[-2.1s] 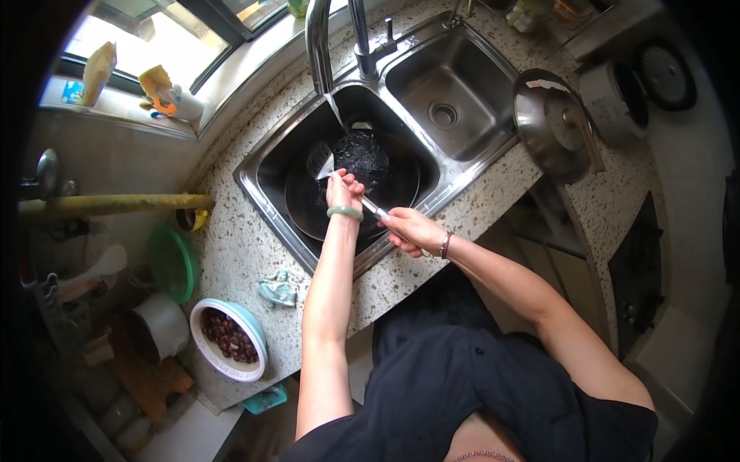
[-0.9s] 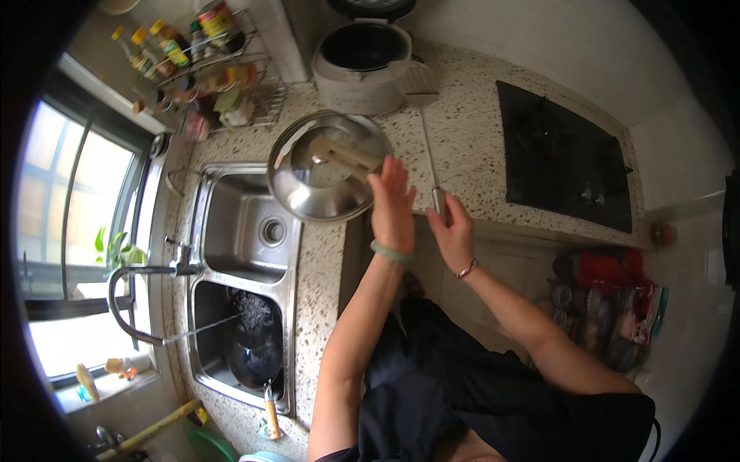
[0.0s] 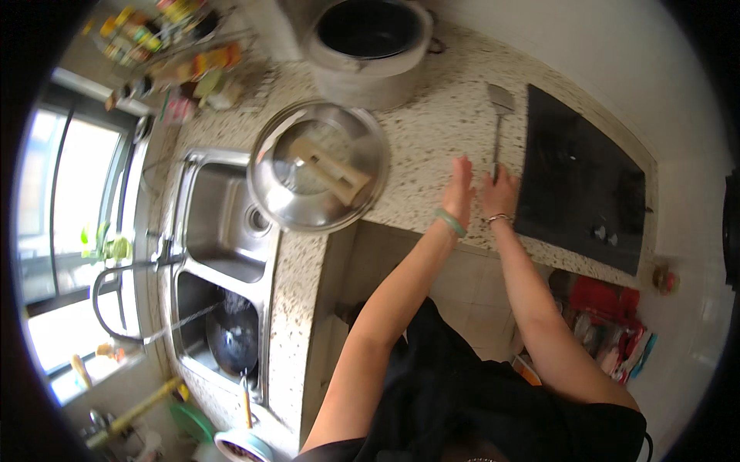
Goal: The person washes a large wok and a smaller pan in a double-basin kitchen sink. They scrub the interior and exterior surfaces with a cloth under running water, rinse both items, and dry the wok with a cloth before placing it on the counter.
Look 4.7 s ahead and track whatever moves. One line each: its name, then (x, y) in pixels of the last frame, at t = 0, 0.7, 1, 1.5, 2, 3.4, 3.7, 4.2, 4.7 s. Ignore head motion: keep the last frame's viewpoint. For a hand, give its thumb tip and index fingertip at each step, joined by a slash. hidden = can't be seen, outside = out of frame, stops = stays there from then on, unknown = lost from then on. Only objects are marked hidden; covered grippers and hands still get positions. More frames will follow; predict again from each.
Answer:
slotted metal spatula: (497, 139) (471, 167) (471, 167) hidden hidden hidden hidden hidden hidden
black wok with wooden handle: (234, 335) (234, 335) (234, 335) (236, 332) (239, 328) stops
steel wool scrubber: hidden hidden hidden (240, 297) (254, 340) (222, 323) (228, 357) (237, 301) (257, 352)
left hand: (456, 159)/(463, 156) (235, 308)/(229, 295) (252, 340)/(240, 326) (265, 355)/(268, 351) (274, 364)/(272, 356) (276, 363)/(271, 358) (276, 361)/(268, 352) (259, 354)/(256, 345) (223, 349)/(219, 337)
right hand: (489, 173)/(503, 166) (225, 304)/(223, 312) (231, 304)/(231, 299) (250, 305)/(242, 301) (266, 343)/(254, 337) (228, 333)/(222, 320) (236, 364)/(233, 355) (246, 316)/(237, 302) (262, 357)/(261, 347)

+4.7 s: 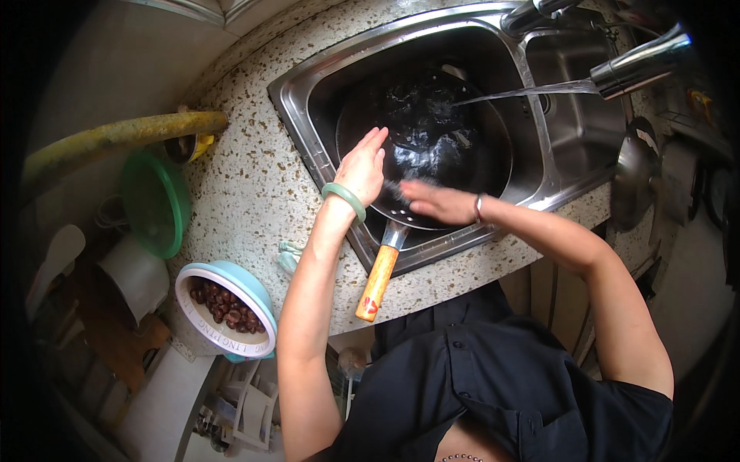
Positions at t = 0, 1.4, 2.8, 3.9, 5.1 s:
steel wool scrubber: (398, 189) (427, 202) (416, 203) (457, 187) (466, 168)
left hand: (381, 150)/(384, 128) (414, 193)/(416, 179) (409, 181)/(412, 172) (415, 164)/(406, 160) (426, 167)/(420, 165)
right hand: (413, 207)/(402, 187) (436, 209)/(437, 203) (412, 205)/(414, 200) (473, 190)/(469, 186) (478, 176)/(476, 173)

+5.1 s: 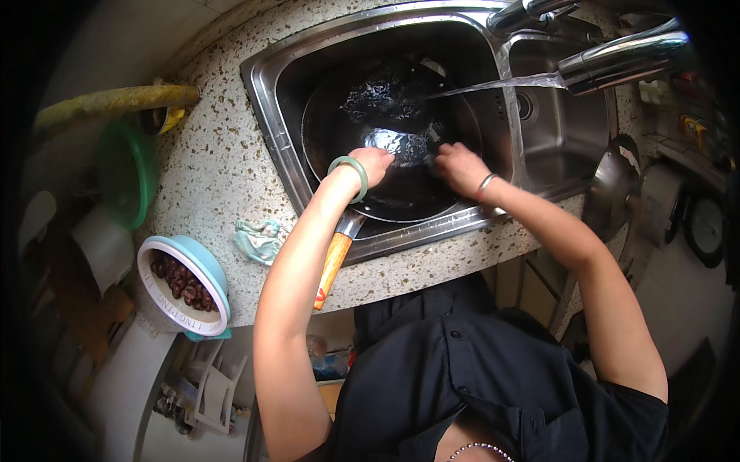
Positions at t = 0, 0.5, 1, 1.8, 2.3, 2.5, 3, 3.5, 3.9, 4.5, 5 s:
steel wool scrubber: (435, 163) (448, 135) (426, 99) (430, 149) (448, 110) (420, 187) (402, 97) (396, 149) (399, 91) (390, 131) (442, 135)
left hand: (393, 157)/(388, 155) (422, 171)/(418, 166) (417, 165)/(414, 155) (415, 184)/(415, 175) (410, 180)/(409, 172) (414, 173)/(414, 162) (394, 159)/(397, 141) (387, 185)/(383, 174) (386, 180)/(379, 156) (390, 197)/(380, 164) (380, 196)/(379, 173)
right hand: (446, 172)/(444, 170) (460, 152)/(456, 147) (433, 110)/(425, 103) (436, 166)/(435, 163) (453, 127)/(445, 119) (426, 194)/(422, 180) (404, 106)/(400, 100) (392, 167)/(394, 162) (402, 99)/(397, 95) (391, 141)/(392, 136) (444, 146)/(443, 141)

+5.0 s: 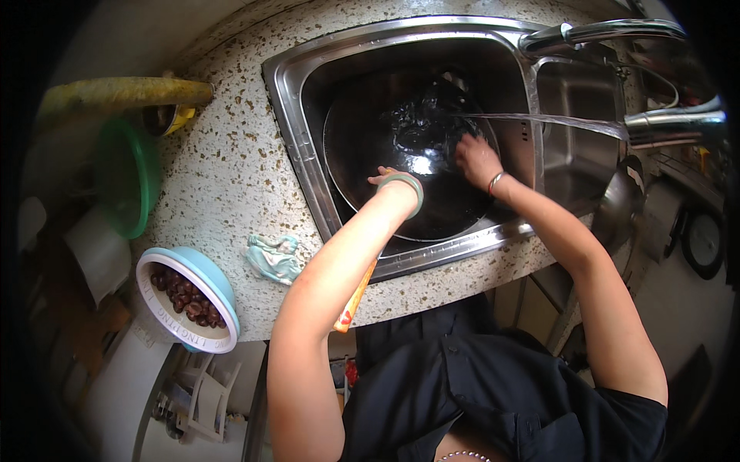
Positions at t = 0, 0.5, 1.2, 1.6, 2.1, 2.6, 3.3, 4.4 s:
steel wool scrubber: (460, 151) (435, 215) (364, 153) (339, 116) (415, 170) (424, 111) (370, 131) (358, 177)
left hand: (395, 210)/(393, 185) (404, 186)/(391, 189) (419, 217)/(402, 216) (424, 229)/(406, 228) (426, 216)/(405, 215) (403, 210)/(390, 193) (397, 221)/(389, 217) (380, 228)/(371, 221)
right hand: (462, 162)/(461, 157) (447, 224)/(445, 218) (371, 165)/(369, 152) (337, 116)/(341, 101) (418, 180)/(416, 171) (425, 116)/(422, 111) (378, 154)/(374, 135) (382, 205)/(358, 181)

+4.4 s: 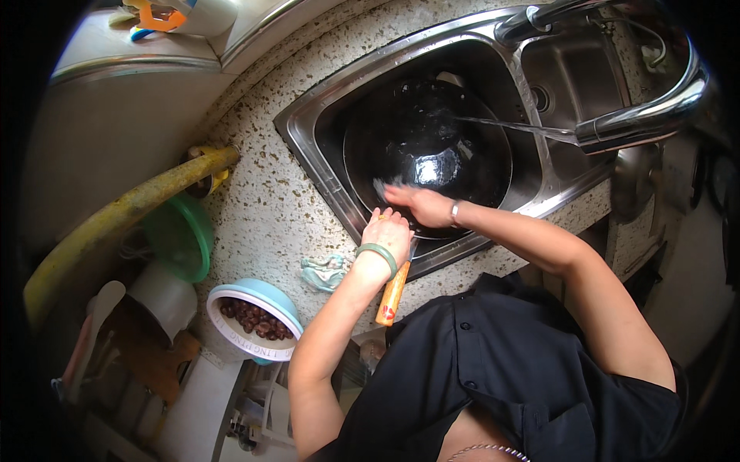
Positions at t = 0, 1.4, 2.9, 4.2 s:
steel wool scrubber: (383, 189) (377, 133) (397, 145) (488, 171)
left hand: (409, 232)/(401, 227) (411, 232)/(405, 224) (411, 226)/(402, 219) (449, 211)/(442, 199)
right hand: (410, 210)/(383, 193) (393, 163)/(371, 133) (416, 167)/(392, 148) (483, 202)/(470, 187)

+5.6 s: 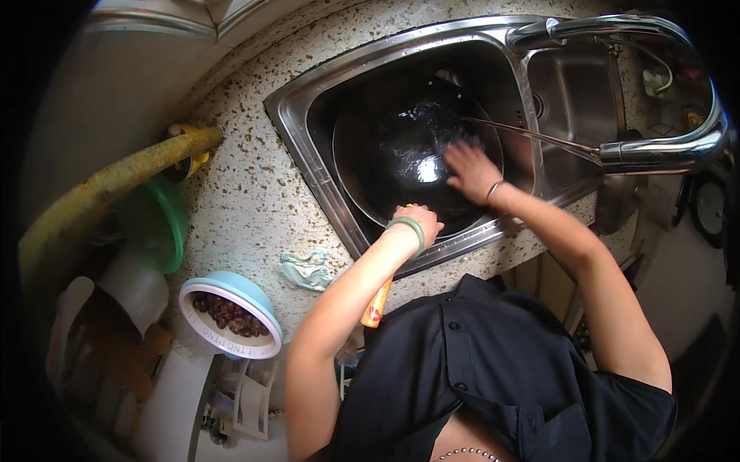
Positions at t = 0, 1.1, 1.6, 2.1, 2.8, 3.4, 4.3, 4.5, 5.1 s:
black wok with wooden handle: (417, 154) (417, 155) (420, 154) (418, 153) (416, 155) (421, 154) (419, 153) (416, 154) (451, 165)
steel wool scrubber: (456, 151) (427, 116) (366, 166) (390, 175) (411, 169) (417, 132) (440, 129) hidden hidden
left hand: (437, 225)/(425, 224) (419, 223)/(403, 227) (394, 192)/(388, 176) (405, 225)/(395, 222) (414, 223)/(398, 225) (415, 223)/(399, 224) (414, 239)/(417, 217) (417, 228)/(427, 208) (435, 240)/(447, 221)
right hand: (449, 180)/(445, 153) (427, 146)/(420, 119) (374, 206)/(363, 182) (400, 196)/(389, 176) (420, 191)/(408, 171) (414, 156)/(412, 138) (442, 157)/(428, 142) (443, 162)/(425, 145) (530, 133)/(515, 106)

